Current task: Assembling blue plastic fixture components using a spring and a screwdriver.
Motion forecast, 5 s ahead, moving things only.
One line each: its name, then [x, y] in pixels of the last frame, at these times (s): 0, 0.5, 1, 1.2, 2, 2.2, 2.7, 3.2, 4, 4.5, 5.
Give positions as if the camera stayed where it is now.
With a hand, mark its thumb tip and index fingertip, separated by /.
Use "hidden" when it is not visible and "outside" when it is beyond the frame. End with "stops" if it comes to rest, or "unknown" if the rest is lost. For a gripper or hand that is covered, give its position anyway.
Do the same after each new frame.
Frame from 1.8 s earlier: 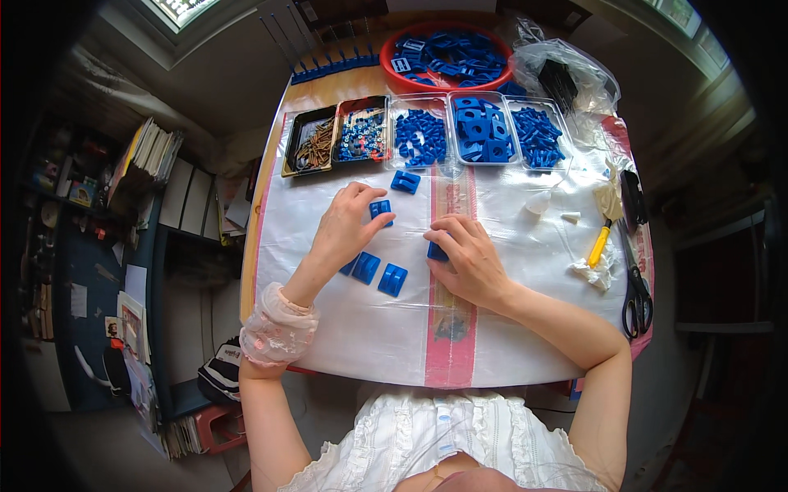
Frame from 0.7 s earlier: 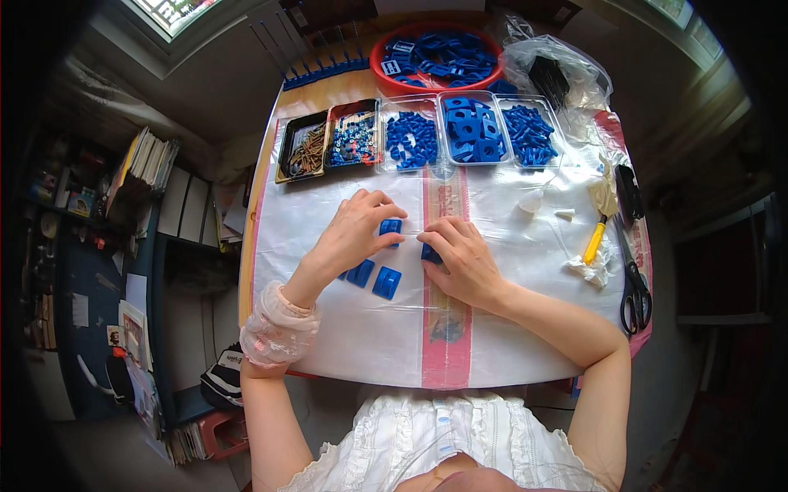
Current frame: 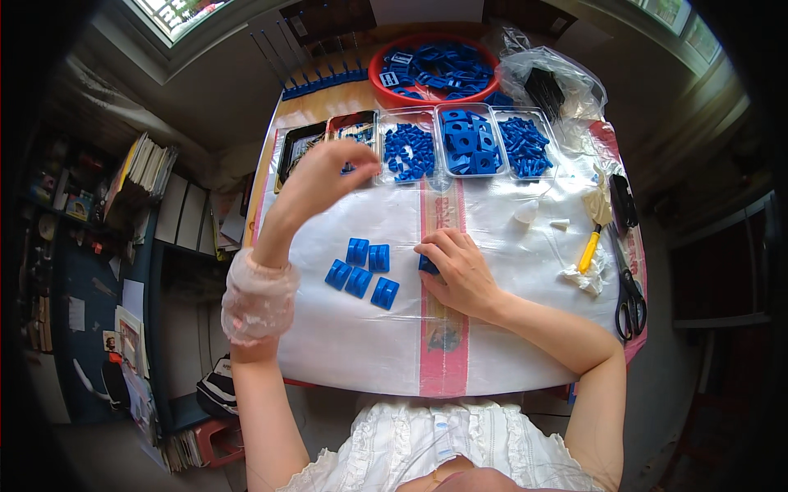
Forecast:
blue ridged plastic block: [428, 263] [426, 260] [424, 258] [427, 258] [426, 257] [427, 259] [430, 260] [429, 263] [428, 263] [505, 83] hidden
blue ridged plastic block: hidden hidden hidden hidden hidden [421, 57] [333, 215] [328, 238] stops
blue ridged plastic block: hidden hidden hidden hidden hidden hidden [348, 226] [348, 247] stops
left hand: [377, 171]/[375, 161] [429, 90]/[445, 72] [432, 82]/[437, 73] [442, 75]/[437, 68] [445, 79]/[435, 73] [435, 71]/[427, 61] [343, 226]/[344, 211] [334, 249]/[337, 230] [433, 256]/[435, 251] [508, 85]/[506, 78] [506, 82]/[510, 81]
right hand: [426, 274]/[420, 251] [425, 274]/[420, 252] [424, 274]/[421, 257] [426, 274]/[423, 257] [426, 275]/[421, 256] [425, 274]/[421, 240] [426, 272]/[428, 226] [425, 277]/[425, 230] [421, 279]/[438, 238] [430, 265]/[425, 234] [429, 268]/[419, 242]

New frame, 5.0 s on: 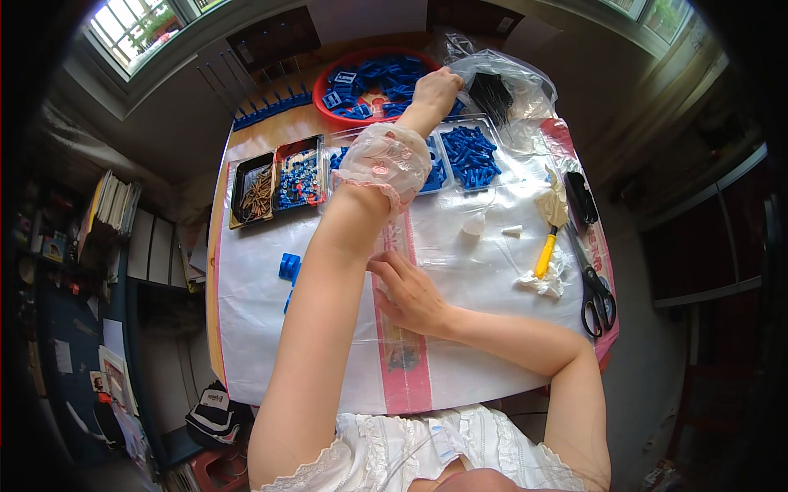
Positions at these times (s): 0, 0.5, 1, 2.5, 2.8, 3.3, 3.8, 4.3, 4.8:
blue ridged plastic block: [289, 267] [289, 267] [289, 267] [289, 267] [289, 267] [291, 262] [293, 265] [290, 265] [306, 274]
blue ridged plastic block: [303, 276] [303, 276] [305, 279] [362, 312] [366, 291] stops
left hand: [453, 91]/[458, 89] [305, 194]/[309, 186] [302, 288]/[313, 268] [355, 286]/[354, 266] [283, 256]/[279, 245] [286, 269]/[291, 252] [288, 271]/[294, 257] [286, 267]/[293, 254] [308, 280]/[303, 261]
right hand: [382, 290]/[369, 266] [382, 287]/[369, 268] [383, 287]/[371, 274] [374, 329]/[368, 303] [372, 312]/[371, 284] [373, 303]/[368, 275] [373, 305]/[370, 275] [376, 301]/[370, 271] [377, 302]/[372, 278]

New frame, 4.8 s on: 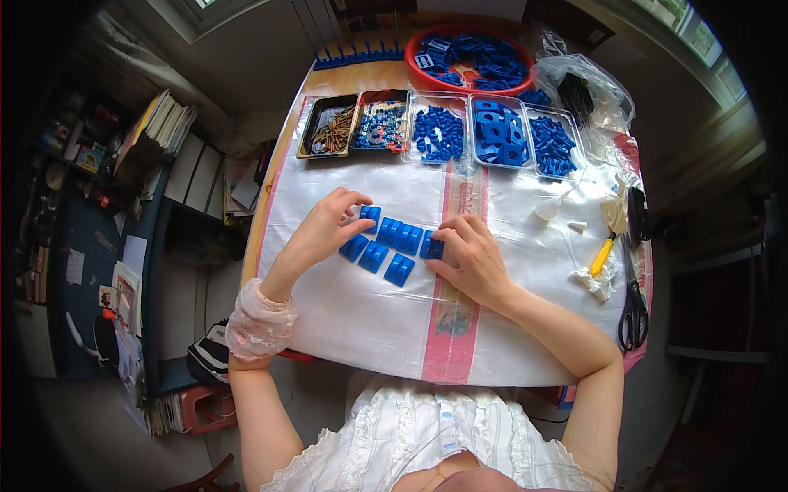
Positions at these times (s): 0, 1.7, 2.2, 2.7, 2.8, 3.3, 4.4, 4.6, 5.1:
blue ridged plastic block: [373, 256] [376, 246] [368, 230] stops
blue ridged plastic block: [399, 269] [396, 246] [388, 230] stops
blue ridged plastic block: [410, 240] [391, 220] [378, 204] stops
blue ridged plastic block: [432, 245] [410, 224] [397, 207] stops
left hand: [369, 225]/[368, 206] [400, 266]/[402, 211] [392, 245]/[389, 195] [391, 248]/[389, 195] [391, 249]/[388, 193] [390, 242]/[381, 187] [388, 233]/[379, 191] unknown
right hand: [436, 262]/[438, 236] [413, 256]/[407, 210] [406, 233]/[391, 196] [489, 157]/[485, 141] [501, 153]/[499, 137] [493, 132]/[501, 119] [495, 153]/[487, 138] [492, 149]/[483, 136] [487, 143]/[480, 130]

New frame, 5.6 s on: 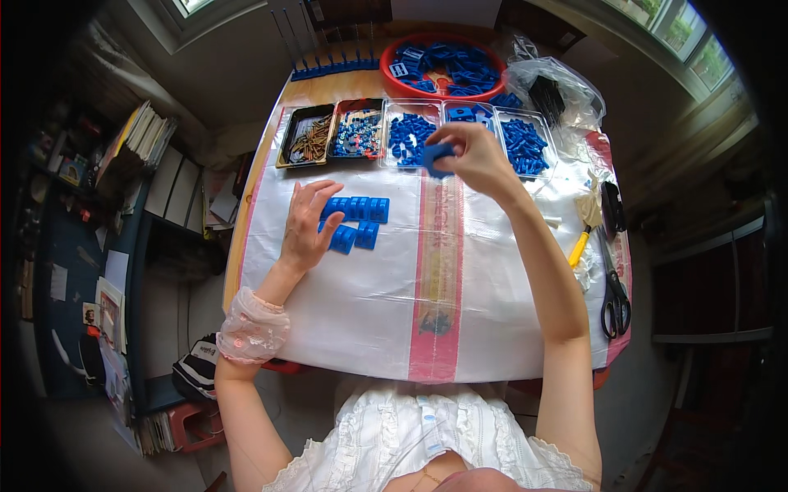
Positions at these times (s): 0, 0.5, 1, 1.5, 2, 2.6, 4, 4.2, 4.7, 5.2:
flat blue plate with hole: [437, 156] [442, 220] [461, 227] [451, 226] [443, 232] [458, 221] [462, 215] [457, 219] [463, 216] [452, 241]
flat blue plate with hole: [437, 161] [433, 236] [440, 233] hidden hidden [439, 232] [436, 236] [436, 238] [427, 218] [435, 239]
flat blue plate with hole: [438, 167] [436, 246] stops
left hand: [347, 213]/[340, 187] [430, 262]/[429, 213] [437, 262]/[435, 222] [438, 247]/[437, 216] [435, 245]/[435, 227] [431, 243]/[434, 214] [442, 245]/[435, 220] [442, 248]/[436, 223] [413, 211]/[434, 208] [431, 233]/[443, 243]
right hand: [438, 169]/[430, 150] [446, 226]/[442, 216] [463, 221]/[459, 221] [458, 223]/[453, 212] [446, 248]/[452, 249] [466, 218]/[465, 217] [470, 210]/[470, 210] [467, 212]/[468, 213] [473, 210]/[475, 200] [458, 235]/[450, 222]

